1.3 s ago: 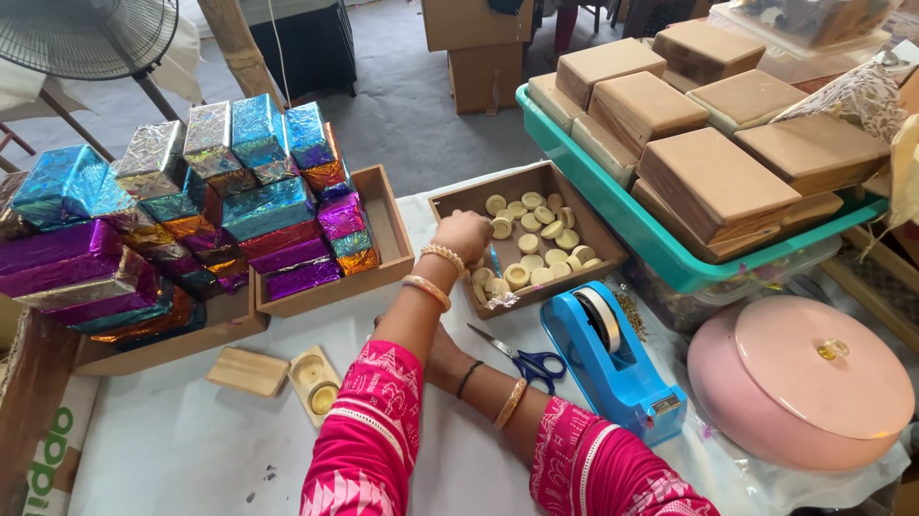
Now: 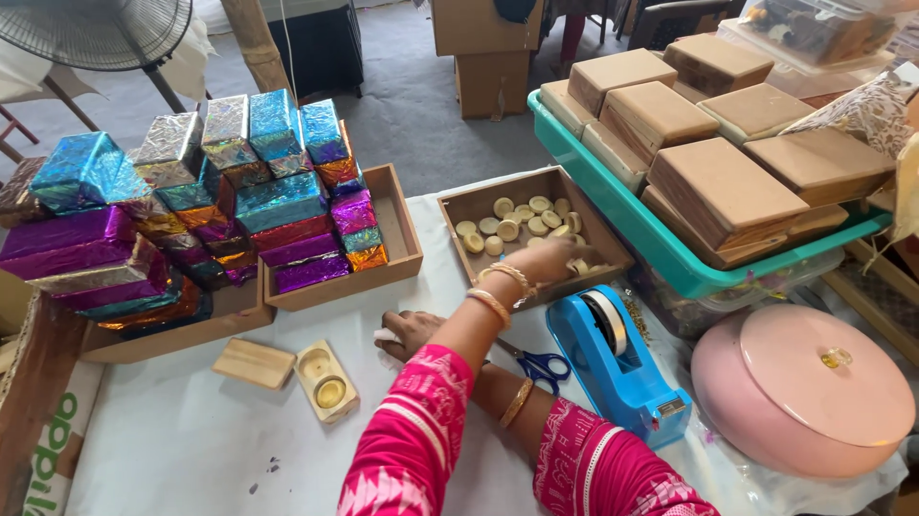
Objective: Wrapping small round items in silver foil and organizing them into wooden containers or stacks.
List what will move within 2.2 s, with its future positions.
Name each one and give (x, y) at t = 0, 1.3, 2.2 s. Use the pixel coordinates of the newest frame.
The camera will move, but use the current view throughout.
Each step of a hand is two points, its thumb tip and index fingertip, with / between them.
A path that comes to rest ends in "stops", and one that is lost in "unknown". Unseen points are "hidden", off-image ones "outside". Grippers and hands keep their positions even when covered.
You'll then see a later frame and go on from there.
small crumpled silver foil piece: (386, 337) (355, 348) (394, 382)
left hand: (573, 271)/(595, 254) (368, 356)/(366, 341) (393, 377)/(388, 366)
right hand: (378, 344)/(391, 330) (377, 370)/(359, 349) (385, 339)/(397, 352)

